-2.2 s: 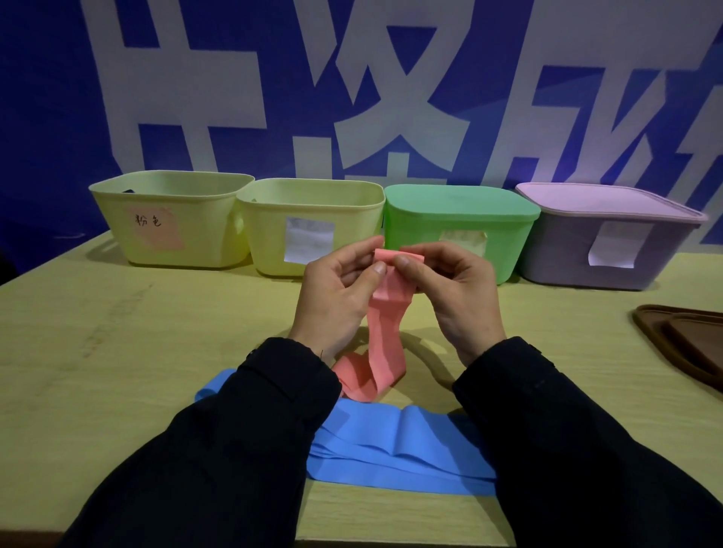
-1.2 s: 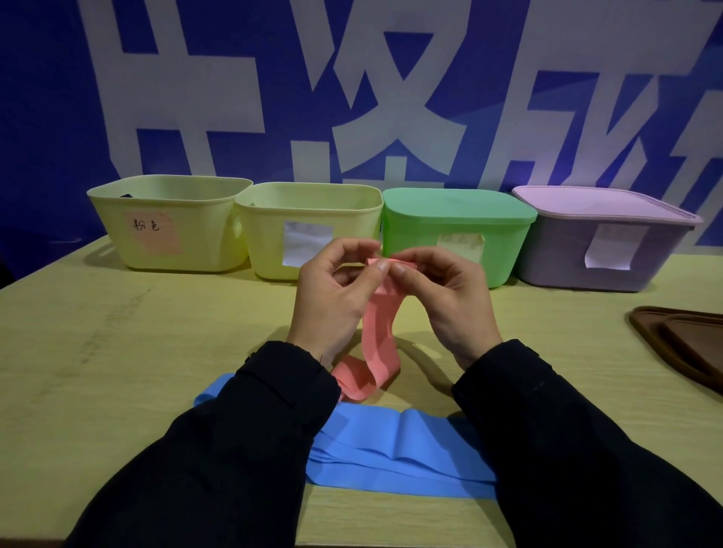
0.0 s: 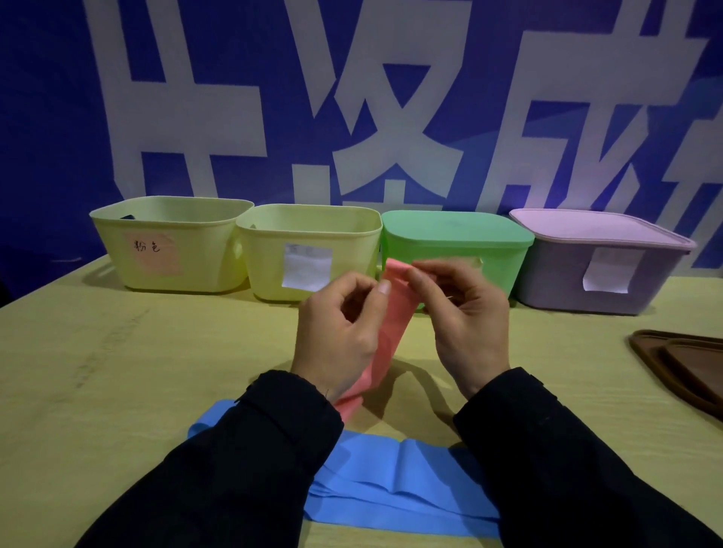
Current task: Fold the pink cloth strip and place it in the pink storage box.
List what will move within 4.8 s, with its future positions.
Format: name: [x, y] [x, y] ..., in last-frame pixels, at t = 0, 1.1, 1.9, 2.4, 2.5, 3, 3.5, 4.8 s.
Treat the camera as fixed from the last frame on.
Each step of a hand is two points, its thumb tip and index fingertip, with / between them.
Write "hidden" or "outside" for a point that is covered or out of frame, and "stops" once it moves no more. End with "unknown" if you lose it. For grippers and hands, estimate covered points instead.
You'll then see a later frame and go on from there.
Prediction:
pink cloth strip: [387, 330] [390, 340] [415, 322] [418, 317] [418, 315] [417, 314] [414, 325] [414, 318]
left hand: [386, 283]/[386, 300] [394, 291]/[392, 288] [381, 287]/[397, 277] [397, 293]/[390, 279] [392, 288]/[394, 273] [398, 294]/[395, 280] [379, 287]/[391, 269] [395, 292]/[399, 274]
right hand: [412, 276]/[413, 266] [403, 284]/[405, 286] [394, 296]/[387, 281] [405, 290]/[400, 282] [402, 293]/[401, 288] [405, 289]/[403, 285] [395, 296]/[395, 289] [405, 283]/[398, 287]

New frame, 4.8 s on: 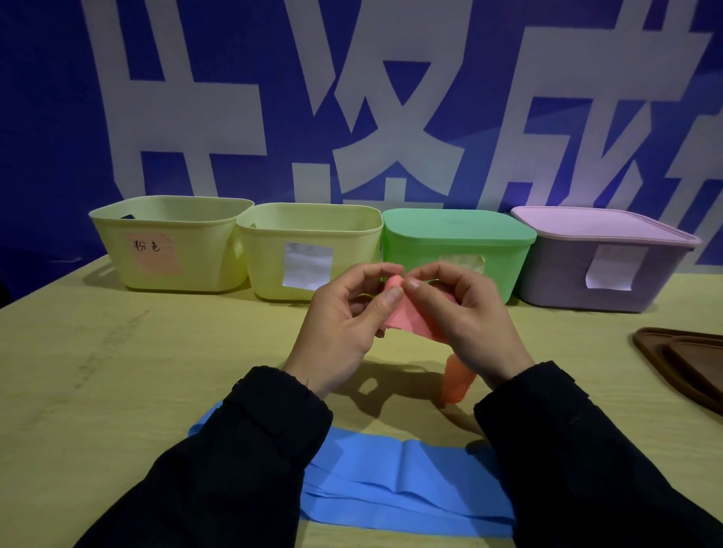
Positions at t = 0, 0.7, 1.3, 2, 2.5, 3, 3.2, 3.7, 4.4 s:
pink cloth strip: [416, 316] [413, 317] [405, 306] [410, 308] [409, 307] [402, 300] [405, 299] [414, 291] [411, 289]
left hand: [396, 291]/[400, 272] [386, 286]/[392, 267] [387, 283]/[378, 262] [377, 278]/[379, 263] [386, 282]/[377, 263] [375, 279]/[373, 260] [373, 275]/[365, 246] [359, 270]/[370, 253] [367, 274]/[371, 252]
right hand: [406, 282]/[400, 285] [399, 289]/[403, 302] [399, 291]/[401, 291] [396, 304]/[404, 302] [399, 298]/[410, 305] [405, 290]/[420, 302] [409, 294]/[427, 304] [429, 300]/[439, 294] [443, 287]/[453, 277]

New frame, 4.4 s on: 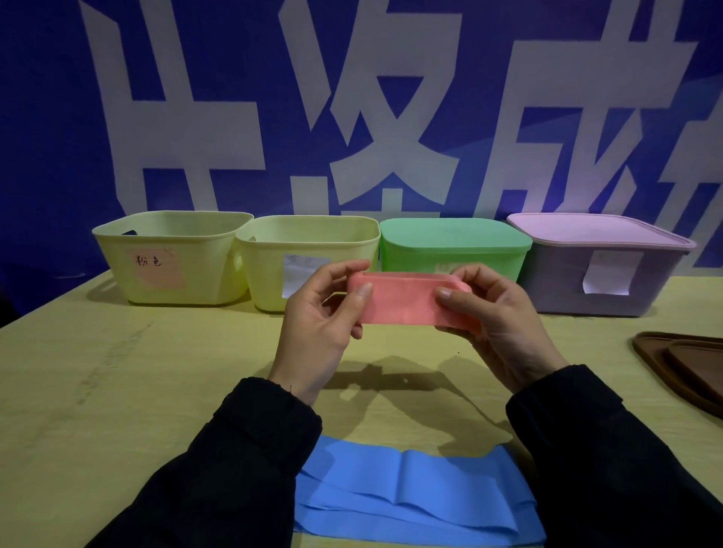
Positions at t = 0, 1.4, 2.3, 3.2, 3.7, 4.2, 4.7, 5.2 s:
pink cloth strip: [407, 299] [412, 305] [410, 305] [395, 308] [400, 302] [399, 309] stops
left hand: [363, 285]/[367, 263] [380, 298]/[372, 278] [383, 301]/[381, 281] [379, 295]/[381, 276] [389, 295]/[368, 262] [394, 304]/[365, 281] [369, 294]/[385, 274] [381, 302]/[391, 276]
right hand: [438, 296]/[448, 286] [433, 299]/[441, 286] [429, 292]/[428, 285] [407, 310]/[405, 305] [417, 300]/[396, 289] [417, 305]/[398, 294] [411, 304]/[392, 298] [407, 310]/[394, 308]

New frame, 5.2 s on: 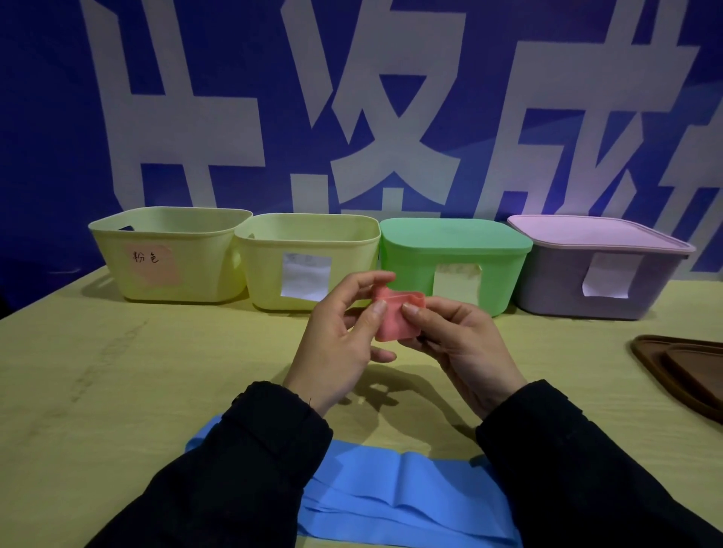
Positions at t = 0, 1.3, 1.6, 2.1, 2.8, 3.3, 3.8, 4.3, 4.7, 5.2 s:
pink cloth strip: [396, 314] [395, 315] [394, 310] [388, 307] [356, 280] [206, 269] [182, 254] [181, 223] hidden hidden
left hand: [382, 302]/[392, 275] [399, 309]/[391, 289] [391, 311]/[395, 284] [388, 302]/[390, 298] [350, 272]/[349, 266] [198, 264]/[191, 256] [167, 249]/[162, 237] [148, 244]/[144, 232] [164, 244]/[172, 243] [364, 251]/[370, 257]
right hand: [408, 311]/[395, 308] [406, 308]/[408, 304] [402, 312]/[410, 311] [404, 311]/[410, 313] [369, 280]/[365, 280] [213, 267]/[224, 265] [190, 253]/[203, 247] [190, 215]/[203, 221] [183, 252]/[193, 259] [357, 274]/[363, 287]

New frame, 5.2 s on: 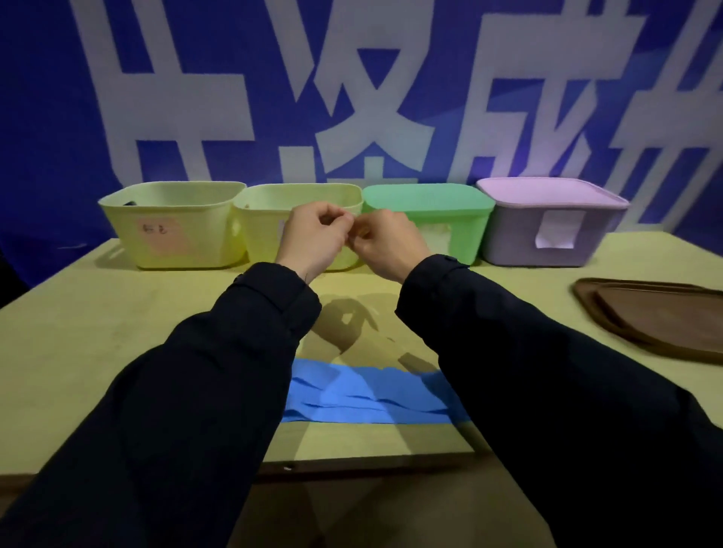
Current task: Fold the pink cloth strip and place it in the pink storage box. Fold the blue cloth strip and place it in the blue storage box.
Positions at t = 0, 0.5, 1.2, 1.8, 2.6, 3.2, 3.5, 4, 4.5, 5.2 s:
brown plastic lid: [667, 316] [667, 316] [597, 295] [323, 170] [177, 175] [172, 191] [172, 192] [169, 194] [175, 190] [170, 194]
left hand: [349, 216]/[354, 220] [547, 282]/[547, 284] [533, 276]/[522, 263] [250, 231]/[260, 224] [104, 170]/[91, 166] [107, 189]/[94, 188] [110, 194]/[111, 184] [118, 195]/[122, 190] [123, 201]/[121, 195] [134, 206]/[154, 214]
right hand: [344, 235]/[350, 246] [574, 302]/[582, 289] [589, 206]/[602, 198] [385, 116]/[386, 101] [190, 174]/[226, 169] [181, 205]/[215, 185] [172, 195]/[213, 194] [170, 194]/[186, 196] [131, 193]/[143, 194] [170, 209]/[169, 211]

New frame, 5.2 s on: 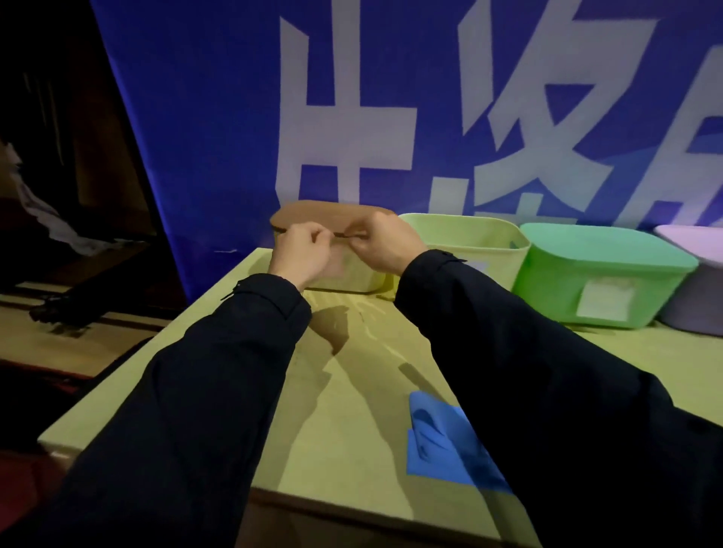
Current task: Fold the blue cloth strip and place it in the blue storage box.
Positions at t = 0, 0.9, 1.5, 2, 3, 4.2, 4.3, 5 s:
blue cloth strip: [450, 435] [459, 363] [508, 317] [496, 329] [481, 332] [469, 334] [467, 325] [454, 276]
left hand: [324, 234]/[335, 241] [466, 353]/[465, 344] [602, 234]/[601, 236] [574, 229]/[586, 251] [508, 272]/[537, 290] [493, 268]/[511, 264] [490, 249]/[508, 242] [486, 180]/[503, 170]
right hand: [352, 238]/[344, 239] [507, 343]/[492, 345] [605, 266]/[598, 303] [600, 237]/[587, 285] [550, 321]/[554, 328] [525, 336]/[526, 332] [527, 338]/[521, 326] [529, 360]/[518, 362]

